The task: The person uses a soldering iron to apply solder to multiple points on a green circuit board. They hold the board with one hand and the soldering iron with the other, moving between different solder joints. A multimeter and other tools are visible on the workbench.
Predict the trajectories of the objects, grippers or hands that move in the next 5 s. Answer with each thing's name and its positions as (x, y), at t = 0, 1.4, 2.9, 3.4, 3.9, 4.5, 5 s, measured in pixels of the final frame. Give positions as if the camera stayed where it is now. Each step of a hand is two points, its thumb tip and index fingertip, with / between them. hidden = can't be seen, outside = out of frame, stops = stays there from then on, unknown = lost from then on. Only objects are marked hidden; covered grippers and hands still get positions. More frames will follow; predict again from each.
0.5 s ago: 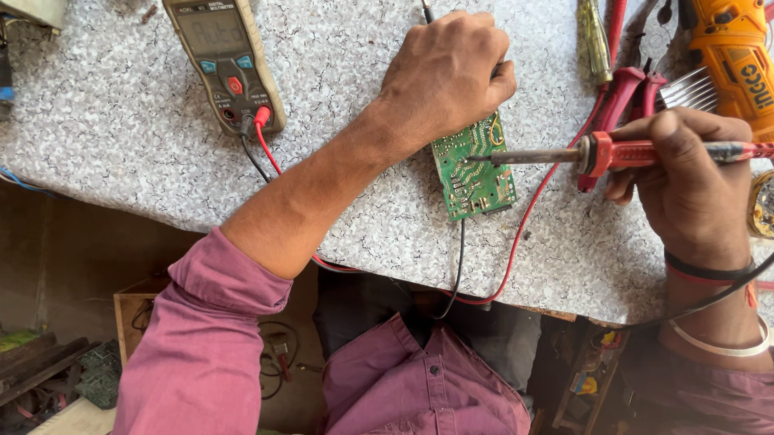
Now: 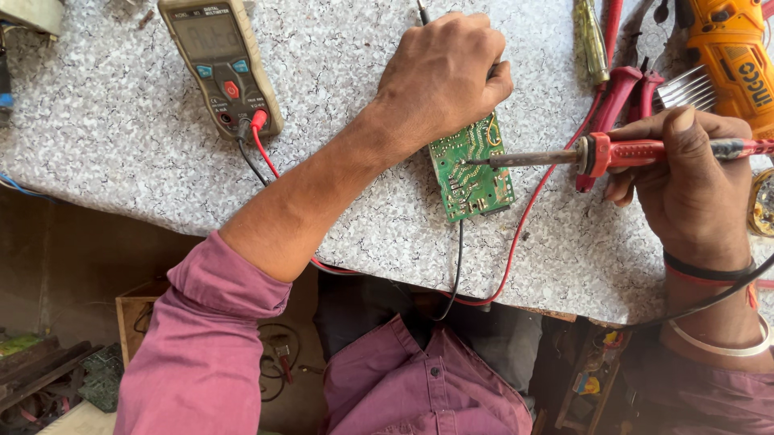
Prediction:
red-handled soldering iron: (611, 152) (610, 166) (614, 172) outside outside outside hidden
green circuit board: (469, 161) (471, 163) (459, 163) (435, 156) (432, 151) (447, 154) (469, 104)
left hand: (505, 64)/(476, 69) (508, 63)/(478, 65) (500, 68)/(471, 67) (476, 71)/(453, 74) (473, 69)/(448, 72) (487, 68)/(463, 68) outside/(451, 11)
right hand: (687, 121)/(619, 150) (668, 149)/(622, 159) (631, 158)/(610, 165) outside outside (577, 204)/(607, 164) (572, 136)/(648, 86)

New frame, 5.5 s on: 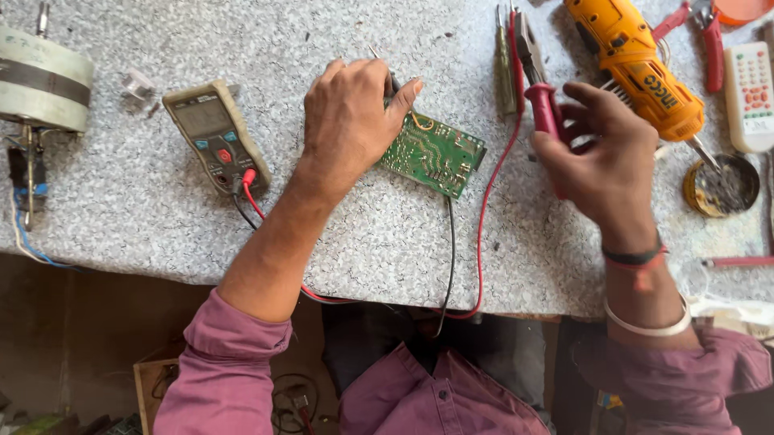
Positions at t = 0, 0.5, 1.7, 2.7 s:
green circuit board: (420, 147) (418, 145) (431, 73) (435, 80)
red-handled combination pliers: (541, 97) (561, 115) (470, 179) (465, 185)
left hand: (422, 88)/(385, 95) (451, 190)/(450, 130) (394, 79)/(416, 65) (404, 111)/(422, 80)
right hand: (545, 135)/(572, 85) (603, 168)/(546, 126) (514, 254)/(459, 154) (504, 235)/(438, 160)

